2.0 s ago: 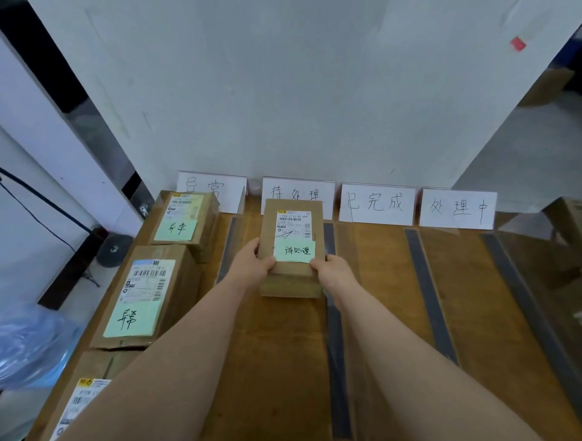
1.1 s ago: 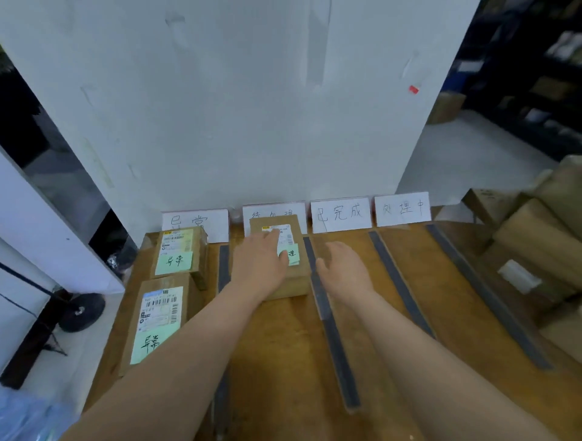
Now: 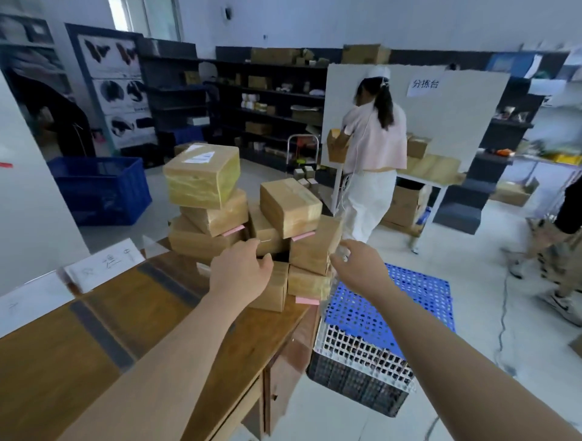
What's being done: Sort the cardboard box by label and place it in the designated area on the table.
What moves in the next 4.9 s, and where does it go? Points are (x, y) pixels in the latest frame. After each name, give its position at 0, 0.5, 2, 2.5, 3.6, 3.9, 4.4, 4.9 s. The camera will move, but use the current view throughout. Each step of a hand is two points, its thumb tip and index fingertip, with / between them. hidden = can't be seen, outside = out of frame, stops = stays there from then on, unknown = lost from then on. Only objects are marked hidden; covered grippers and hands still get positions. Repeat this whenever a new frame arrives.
clear-taped cardboard box with pink note: (290, 206) (290, 206) (287, 207) (283, 217) outside outside outside outside
left hand: (269, 251)/(258, 235) (280, 203)/(265, 199) (281, 220)/(276, 216) (284, 213)/(276, 216) outside outside outside outside
right hand: (333, 254)/(339, 246) (326, 202)/(330, 204) (314, 196)/(305, 202) (306, 207)/(295, 202) outside outside outside outside

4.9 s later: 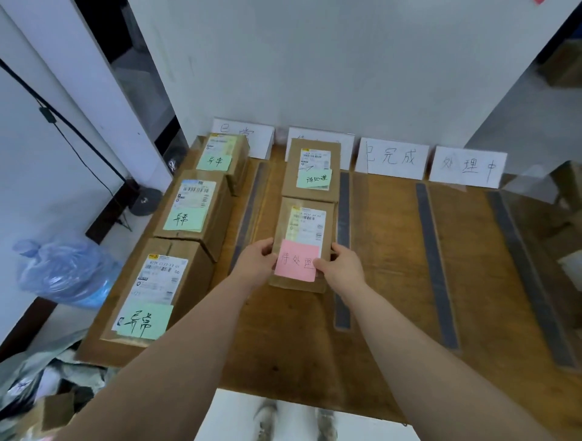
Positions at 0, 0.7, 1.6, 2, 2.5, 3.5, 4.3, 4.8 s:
left hand: (278, 251)/(279, 238) (314, 222)/(316, 207) outside outside outside outside outside outside
right hand: (317, 261)/(321, 247) (363, 241)/(377, 222) outside outside outside outside outside outside

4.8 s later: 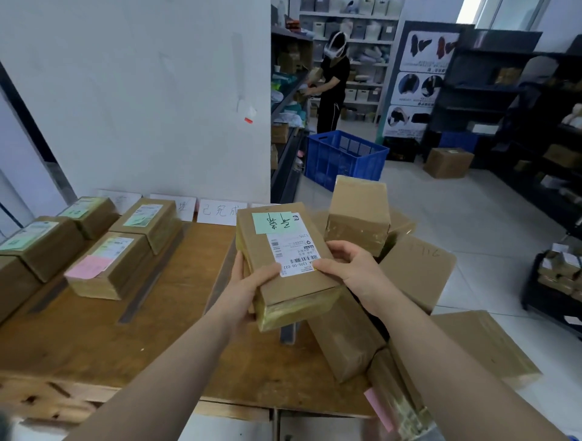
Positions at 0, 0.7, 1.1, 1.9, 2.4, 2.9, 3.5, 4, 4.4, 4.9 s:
large yellow-taped cardboard box with green 异常 note: (286, 264) (131, 298) (40, 251) (38, 204) (67, 179) (84, 192) (60, 192) (34, 221) stops
left hand: (281, 263)/(259, 246) (48, 293)/(92, 264) outside outside/(3, 197) (20, 161)/(37, 168) (43, 178)/(55, 178) (10, 179)/(24, 175) outside outside outside
right hand: (312, 262)/(320, 247) (133, 243)/(150, 250) (25, 224)/(49, 242) (34, 182)/(35, 193) (57, 167)/(57, 173) (75, 183)/(80, 185) (45, 184)/(49, 183) (11, 212)/(31, 212) (11, 211)/(32, 213) (22, 195)/(48, 188)

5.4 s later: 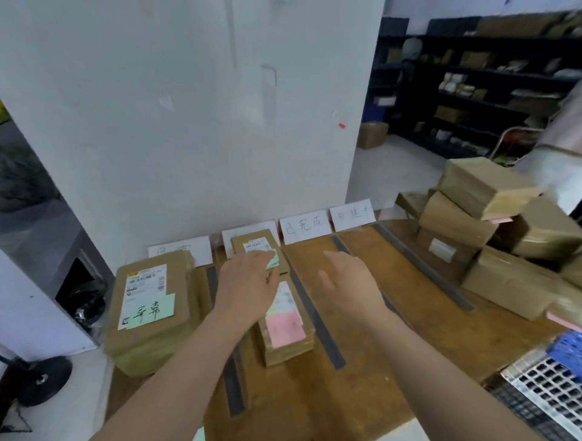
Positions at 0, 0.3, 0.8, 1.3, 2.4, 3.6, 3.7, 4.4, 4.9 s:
cardboard box with pink note and white shipping label: (486, 186) (486, 186) (486, 186) (495, 185) (530, 172) (532, 193) (525, 204) (421, 392) (364, 423)
left hand: (276, 264)/(275, 250) (425, 266)/(414, 248) (531, 236)/(512, 220) (502, 186)/(486, 176) (532, 169)/(519, 178) (520, 195)/(507, 200) (516, 210)/(499, 210) (377, 406)/(382, 407) (327, 439)/(335, 433)
right hand: (322, 269)/(324, 255) (477, 278)/(473, 257) outside (560, 185)/(548, 189) (564, 161)/(553, 151) (525, 196)/(517, 185) (515, 205)/(503, 194) (414, 367)/(397, 344) (361, 407)/(357, 386)

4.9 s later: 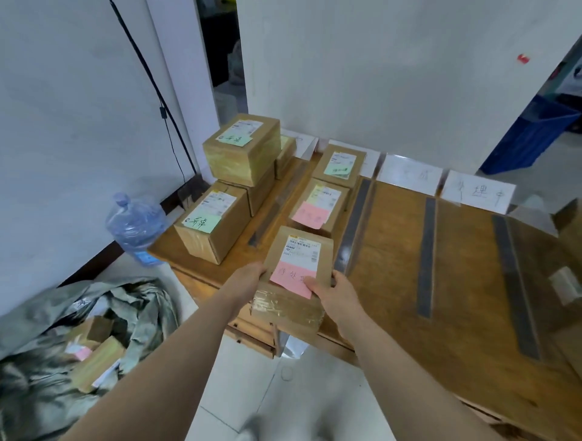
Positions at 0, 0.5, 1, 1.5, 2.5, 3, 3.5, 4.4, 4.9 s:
cardboard box with pink note and white shipping label: (294, 276) (295, 264) (294, 263) (292, 253) stops
left hand: (267, 266)/(278, 276) (264, 260)/(271, 255) (270, 247)/(276, 239) (364, 231)/(372, 214) outside outside outside outside outside
right hand: (305, 276)/(317, 269) (289, 279)/(307, 266) (301, 270)/(315, 260) (416, 260)/(443, 249) outside outside unknown

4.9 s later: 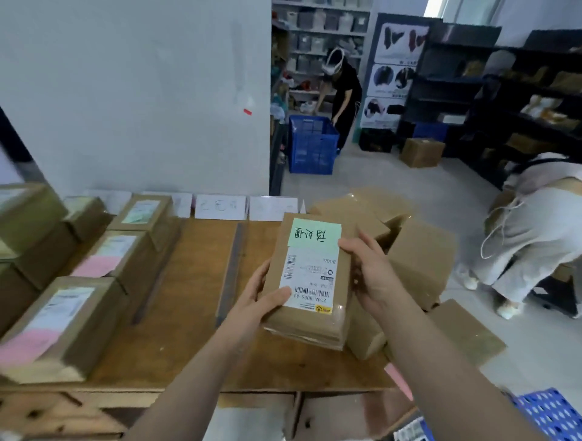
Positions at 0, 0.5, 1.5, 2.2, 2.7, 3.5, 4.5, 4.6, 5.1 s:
brown-taped cardboard box with green 待处理 note: (309, 278) (176, 225) (170, 194) (101, 181) (100, 183) (101, 181) hidden hidden hidden
flat yellow-taped cardboard box with pink note: (459, 336) (459, 336) (459, 336) (459, 336) (459, 336) (459, 336) (444, 347) (447, 349) (498, 368)
left hand: (293, 293)/(277, 261) (158, 251)/(171, 250) (171, 200)/(168, 201) (100, 187)/(109, 187) (104, 196)/(108, 191) (228, 221)/(235, 209) (427, 339)/(416, 322) (435, 344)/(421, 328) (476, 372)/(476, 357)
right hand: (335, 243)/(348, 229) (212, 220)/(235, 213) (202, 195)/(208, 202) (125, 196)/(128, 198) (129, 200)/(139, 200) (263, 235)/(278, 226) (456, 366)/(455, 368) (460, 362)/(465, 363) (536, 396)/(536, 401)

